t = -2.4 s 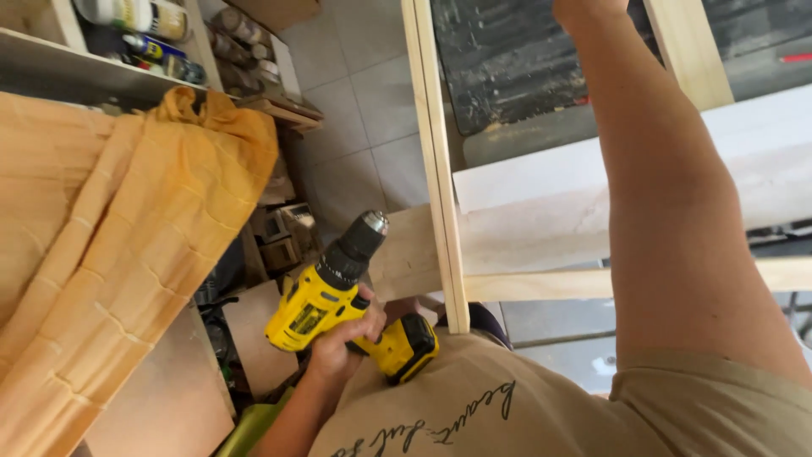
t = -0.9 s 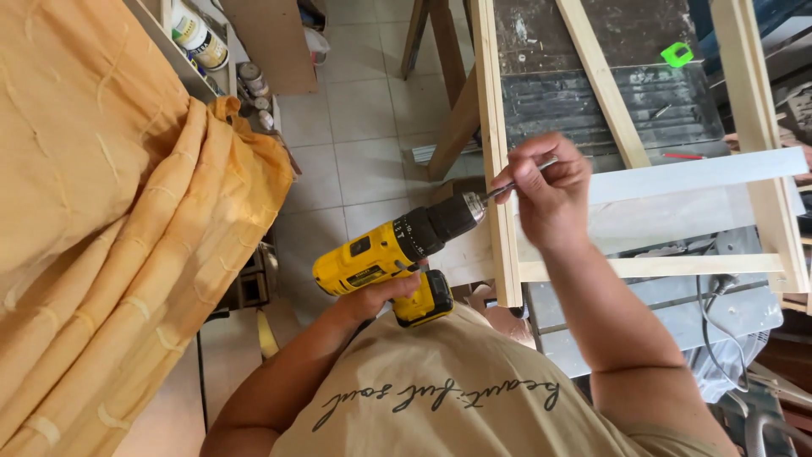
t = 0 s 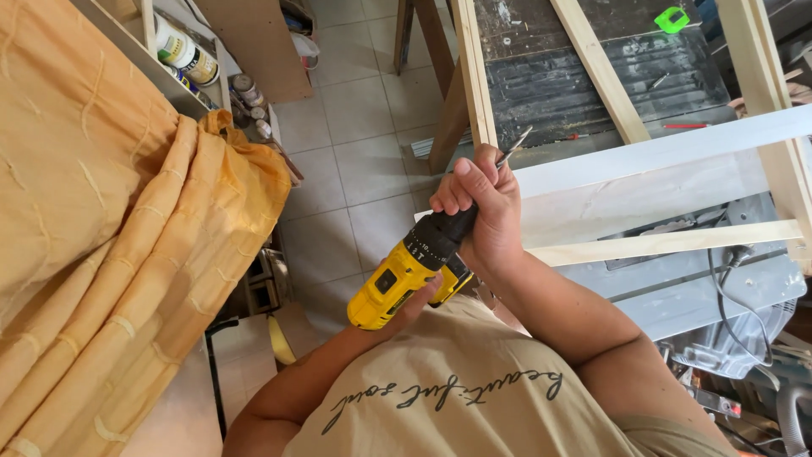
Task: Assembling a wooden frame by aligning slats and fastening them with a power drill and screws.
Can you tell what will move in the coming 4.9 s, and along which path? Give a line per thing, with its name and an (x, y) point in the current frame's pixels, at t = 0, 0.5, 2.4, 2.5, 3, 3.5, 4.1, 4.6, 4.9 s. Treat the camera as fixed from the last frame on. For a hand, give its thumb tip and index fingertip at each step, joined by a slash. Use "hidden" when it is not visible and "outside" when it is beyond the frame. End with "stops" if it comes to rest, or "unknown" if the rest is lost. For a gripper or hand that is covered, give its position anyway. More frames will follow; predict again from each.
yellow cordless drill: (406, 273) (412, 278) (424, 275) (424, 282) (420, 292) (345, 312) (368, 343) (391, 330) (398, 321)
metal drill bit: (514, 147) (526, 158) (526, 162) (530, 168) (516, 185) (435, 238) (464, 303) (482, 301) (479, 293)
wooden slat frame: (477, 89) (477, 89) (477, 89) (477, 89) (477, 89) (477, 89) (488, 158) (428, 161) (427, 190)
left hand: (438, 280)/(422, 268) (439, 279)/(429, 268) (449, 280)/(435, 238) (448, 280)/(436, 242) (432, 293)/(429, 262) (369, 327)/(357, 332) (385, 362)/(387, 350) (402, 350)/(413, 344) (406, 343)/(398, 347)
right hand: (461, 163)/(487, 183) (466, 174)/(483, 185) (478, 154)/(488, 177) (485, 167)/(487, 176) (468, 196)/(471, 199) (529, 256)/(510, 232) (492, 258)/(498, 241) (491, 242)/(503, 238) (491, 242)/(504, 238)

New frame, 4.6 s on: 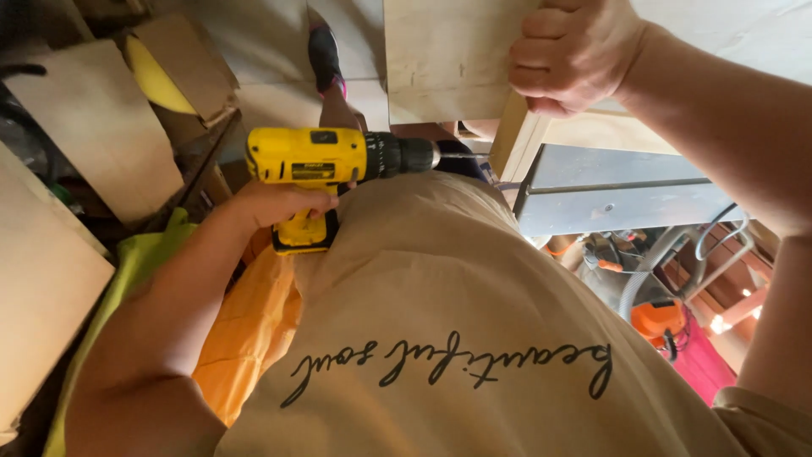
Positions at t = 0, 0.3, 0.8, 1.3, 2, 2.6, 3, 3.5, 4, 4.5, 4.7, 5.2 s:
yellow cordless drill: (317, 165) (329, 159) (328, 164) (327, 160) (327, 153) (328, 149) (330, 143) (332, 144) (334, 147) (337, 151) stops
metal drill bit: (464, 155) (466, 149) (470, 153) (472, 152) (471, 150) (475, 148) (475, 146) (476, 149) (477, 149) (478, 148) stops
wooden slat frame: (523, 121) (447, 85) (441, 28) outside outside outside outside outside outside outside outside outside
left hand: (330, 203)/(348, 190) (337, 197)/(324, 202) (347, 196)/(358, 189) (348, 195)/(356, 188) (350, 191)/(356, 183) (347, 189)/(347, 189) (356, 179)/(356, 178) (357, 182)/(358, 182) (361, 184)/(360, 186) (367, 184)/(365, 187) stops
right hand: (527, 75)/(551, 75) (528, 78)/(555, 78) (531, 75)/(559, 76) (530, 75)/(561, 78) (531, 77)/(562, 78) (527, 89)/(559, 89) (541, 87)/(566, 95) (540, 98)/(564, 93) (540, 91)/(565, 92) (540, 84)/(568, 91) stops

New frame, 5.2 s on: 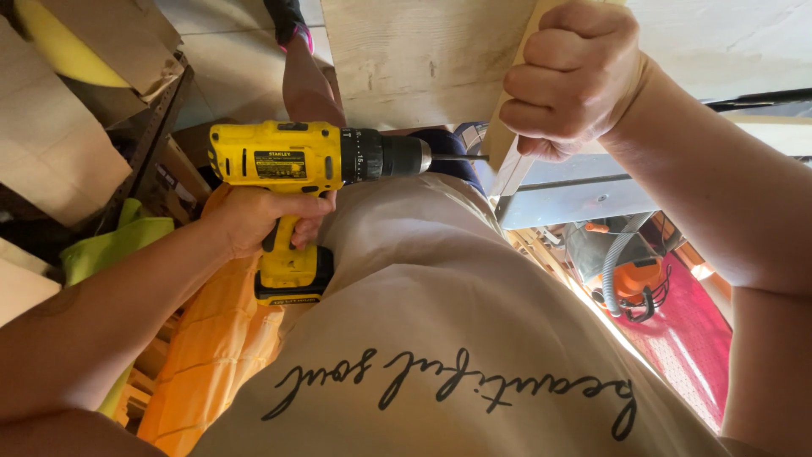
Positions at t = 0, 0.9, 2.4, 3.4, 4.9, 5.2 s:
yellow cordless drill: (293, 168) (296, 171) (292, 191) (309, 191) (316, 192) (317, 191)
metal drill bit: (459, 157) (461, 159) (435, 171) (466, 176) (466, 172) (469, 170)
wooden slat frame: (513, 142) (513, 147) (598, 2) (595, 21) (571, 23) (571, 21)
left hand: (331, 208)/(327, 211) (335, 211)/(331, 212) (321, 229)/(325, 237) (344, 230)/(342, 233) (350, 227)/(347, 233) (350, 227)/(348, 232)
right hand: (526, 105)/(557, 114) (528, 104)/(560, 116) (533, 129)/(545, 128) (560, 113)/(574, 137) (537, 119)/(560, 135) (535, 121)/(560, 132)

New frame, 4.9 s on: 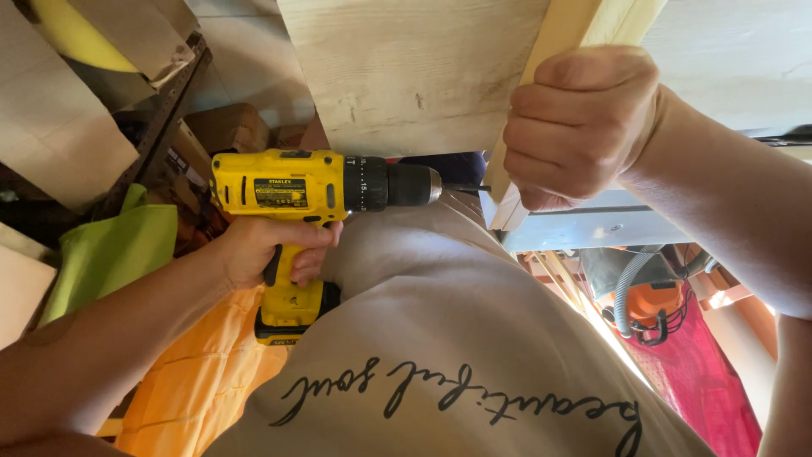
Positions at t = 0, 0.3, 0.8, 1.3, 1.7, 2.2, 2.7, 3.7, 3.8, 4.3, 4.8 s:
yellow cordless drill: (298, 197) (299, 196) (299, 192) (333, 209) (256, 205) (232, 224) (111, 218) (676, 76) outside hidden hidden
metal drill bit: (464, 187) (467, 185) (467, 182) (456, 189) (447, 194) (461, 217) (358, 184) hidden hidden hidden hidden
wooden slat frame: (590, 32) (591, 29) (590, 26) (575, 41) (569, 31) (541, 18) (567, 81) stops
left hand: (332, 238)/(329, 243) (332, 238)/(331, 241) (332, 236)/(332, 241) (360, 250)/(359, 249) (287, 246)/(312, 245) (245, 252)/(264, 253) (125, 251)/(183, 230) (621, 301)/outside (691, 232)/outside outside unknown
right hand: (540, 143)/(567, 162) (538, 145)/(567, 158) (535, 140)/(566, 156) (513, 162)/(543, 173) (498, 150)/(532, 156) (469, 145)/(479, 145) (546, 219)/(536, 221) (531, 219)/(533, 207) (530, 218)/(531, 206) (551, 224)/(555, 215) (486, 229)/(500, 182)

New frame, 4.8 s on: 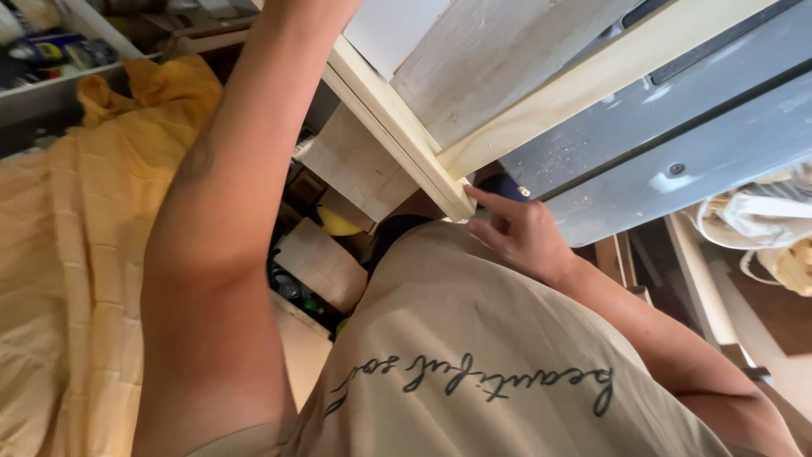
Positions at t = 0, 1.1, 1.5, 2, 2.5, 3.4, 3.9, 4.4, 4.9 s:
left hand: (295, 6)/outside (237, 159)/(238, 157) (202, 115)/(211, 115) outside outside outside outside outside unknown
right hand: (475, 227)/(470, 191) (469, 168)/(464, 169) (397, 165)/(394, 165) outside outside unknown

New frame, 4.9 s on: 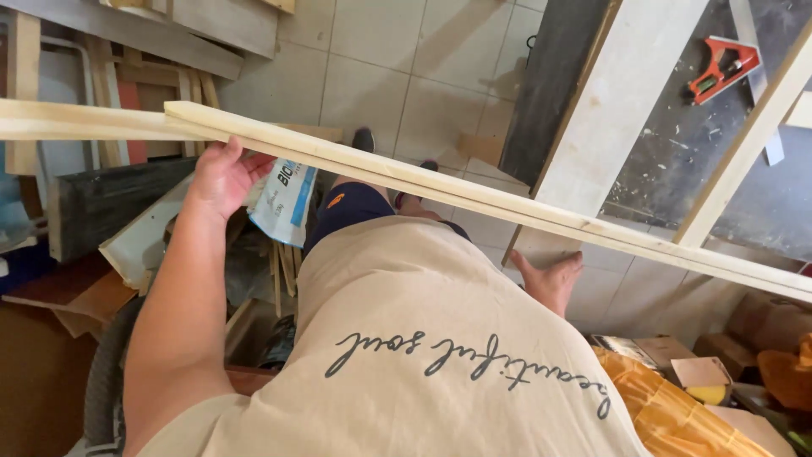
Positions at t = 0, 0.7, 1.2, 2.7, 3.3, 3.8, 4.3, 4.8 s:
wooden slat frame: (507, 207) (441, 104) (495, 154) outside outside outside (526, 28) (527, 39)
left hand: (240, 135)/(241, 130) (283, 115)/(285, 110) (218, 66)/(194, 53) outside outside outside (243, 3)/(273, 30) outside
right hand: (509, 256)/(581, 256) (518, 231)/(580, 230) (511, 169)/(494, 158) (405, 11)/(395, 11) outside outside (378, 43)/(371, 46) (388, 105)/(379, 127)

